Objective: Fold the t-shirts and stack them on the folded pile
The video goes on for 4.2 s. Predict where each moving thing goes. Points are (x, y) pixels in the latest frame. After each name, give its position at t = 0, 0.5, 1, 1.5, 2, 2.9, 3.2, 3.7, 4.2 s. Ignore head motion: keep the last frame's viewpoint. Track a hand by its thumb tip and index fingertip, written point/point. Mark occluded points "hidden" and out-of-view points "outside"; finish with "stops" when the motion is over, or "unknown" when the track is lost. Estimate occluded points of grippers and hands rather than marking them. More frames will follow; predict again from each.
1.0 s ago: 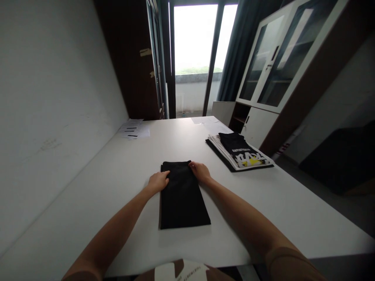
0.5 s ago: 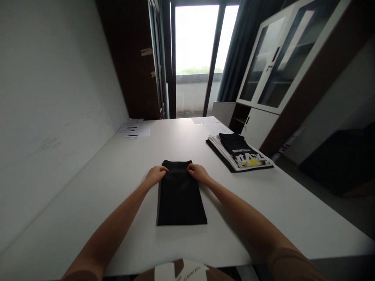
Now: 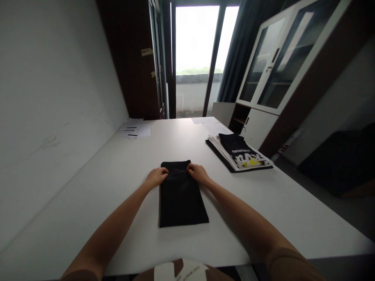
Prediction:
plain black folded t-shirt: (182, 193) (182, 194) (172, 185) (170, 185) (167, 180) (169, 171) (170, 170) (175, 174) (174, 174)
left hand: (167, 175)/(169, 173) (167, 175)/(167, 168) (160, 170)/(158, 166) (162, 168)/(162, 163) (158, 167)/(159, 162) (163, 168)/(163, 163) (163, 169)/(160, 161) (171, 175)/(168, 168) (161, 168)/(157, 163)
right hand: (190, 170)/(187, 170) (186, 173)/(185, 170) (180, 180)/(176, 178) (185, 188)/(181, 191) (185, 183)/(180, 181) (174, 177)/(175, 168) (182, 171)/(185, 163) (180, 169)/(180, 162) (185, 168)/(188, 161)

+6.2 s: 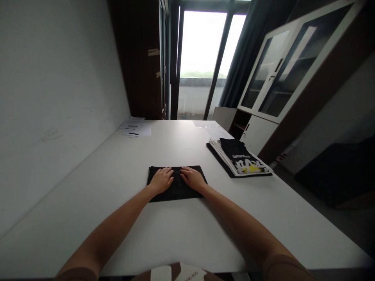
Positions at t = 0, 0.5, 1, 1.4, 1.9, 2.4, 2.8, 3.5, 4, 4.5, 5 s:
plain black folded t-shirt: (177, 183) (177, 183) (177, 183) (176, 183) (180, 182) (174, 182) (180, 183) (189, 194) (191, 199) (187, 193) (186, 201)
left hand: (173, 177)/(174, 171) (174, 179)/(174, 171) (177, 187)/(175, 172) (176, 191)/(175, 172) (168, 173)/(164, 166) (155, 170)/(149, 161) (161, 167)/(158, 158) (173, 175)/(173, 171) (173, 171)/(171, 168) (167, 170)/(166, 169) (166, 166)/(165, 169)
right hand: (181, 175)/(179, 171) (181, 175)/(182, 168) (182, 177)/(183, 167) (180, 180)/(181, 169) (196, 168)/(200, 165) (193, 169)/(195, 168) (194, 167)/(192, 166) (183, 179)/(179, 169) (184, 182)/(181, 181) (185, 176)/(183, 174) (183, 187)/(176, 184)

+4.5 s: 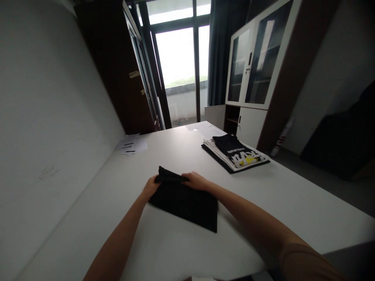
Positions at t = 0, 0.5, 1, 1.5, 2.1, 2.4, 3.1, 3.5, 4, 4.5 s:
plain black folded t-shirt: (185, 200) (184, 208) (185, 201) (200, 169) (222, 136) (232, 147) stops
left hand: (164, 181)/(164, 180) (163, 177)/(164, 180) (162, 180)/(163, 176) (163, 179)/(164, 175) (162, 181)/(163, 176) (165, 182)/(166, 178) (168, 185)/(170, 182) (165, 183)/(167, 181) (166, 185)/(166, 177) (168, 186)/(165, 172)
right hand: (183, 183)/(181, 181) (182, 195)/(175, 193) (182, 184)/(171, 181) (200, 158)/(188, 155) (224, 124)/(218, 119) (236, 143)/(237, 137) (229, 153)/(229, 152) (213, 160)/(213, 154) (181, 185)/(178, 173) (182, 184)/(179, 172)

